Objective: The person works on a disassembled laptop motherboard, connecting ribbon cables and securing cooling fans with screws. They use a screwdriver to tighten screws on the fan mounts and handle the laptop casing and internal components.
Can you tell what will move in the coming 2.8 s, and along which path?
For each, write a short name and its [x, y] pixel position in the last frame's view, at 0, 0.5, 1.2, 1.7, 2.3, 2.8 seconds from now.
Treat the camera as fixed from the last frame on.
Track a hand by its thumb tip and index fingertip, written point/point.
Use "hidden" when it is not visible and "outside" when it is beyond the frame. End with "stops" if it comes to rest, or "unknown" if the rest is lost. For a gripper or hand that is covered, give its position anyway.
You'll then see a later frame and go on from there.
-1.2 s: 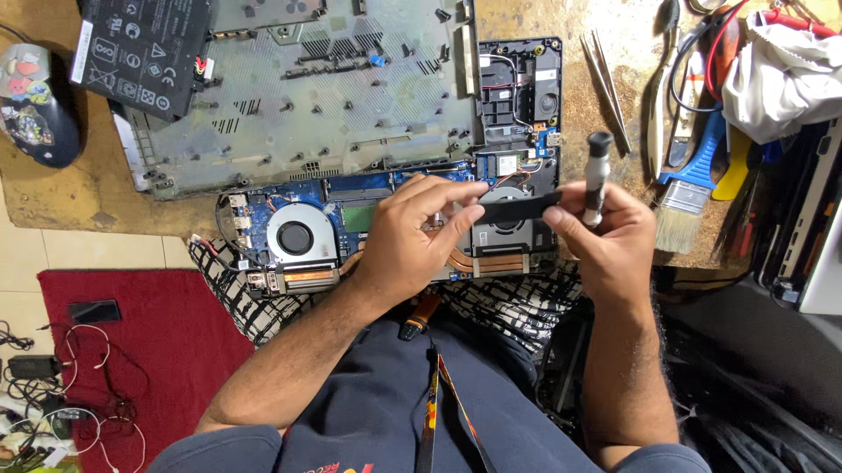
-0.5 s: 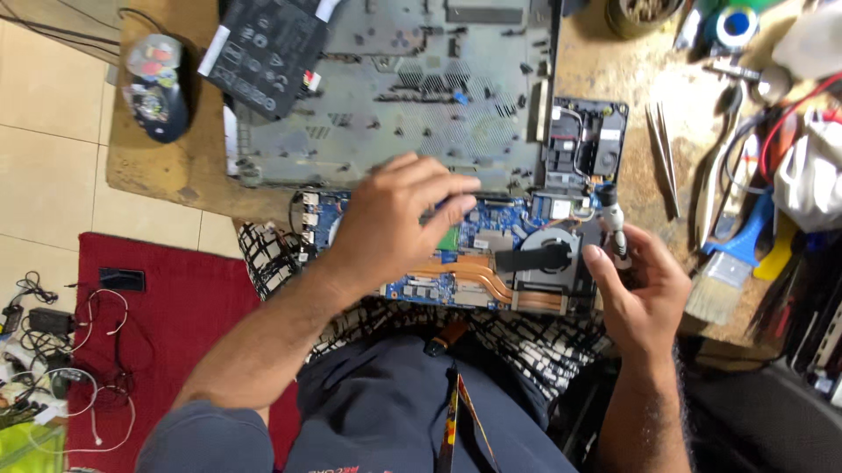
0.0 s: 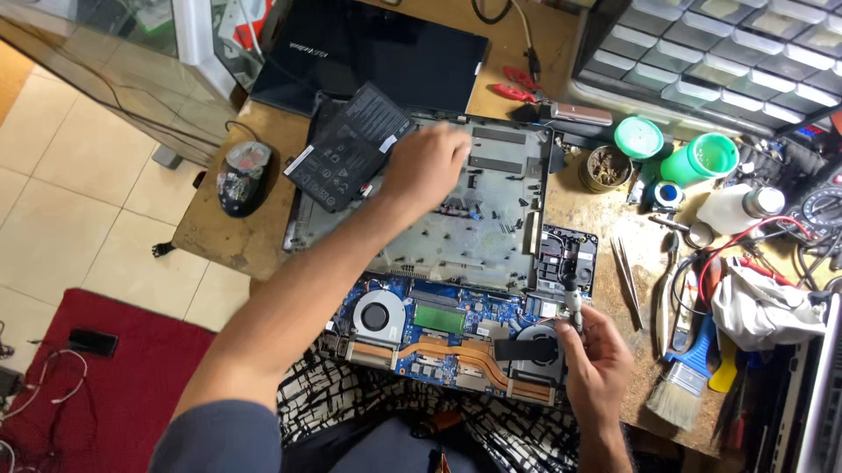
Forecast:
silver precision screwdriver with black cap: [575, 313] [617, 309] [637, 364] [620, 387] [637, 325] [607, 321]
left hand: [461, 149]/[456, 170] [449, 139]/[463, 133] [523, 353]/[526, 336] [513, 361]/[515, 343] [529, 326]/[553, 316] [535, 326]/[548, 322]
right hand: [563, 327]/[570, 304] [600, 328]/[602, 313] [598, 364]/[689, 352] [579, 375]/[651, 379] [604, 321]/[661, 314] [585, 312]/[616, 300]

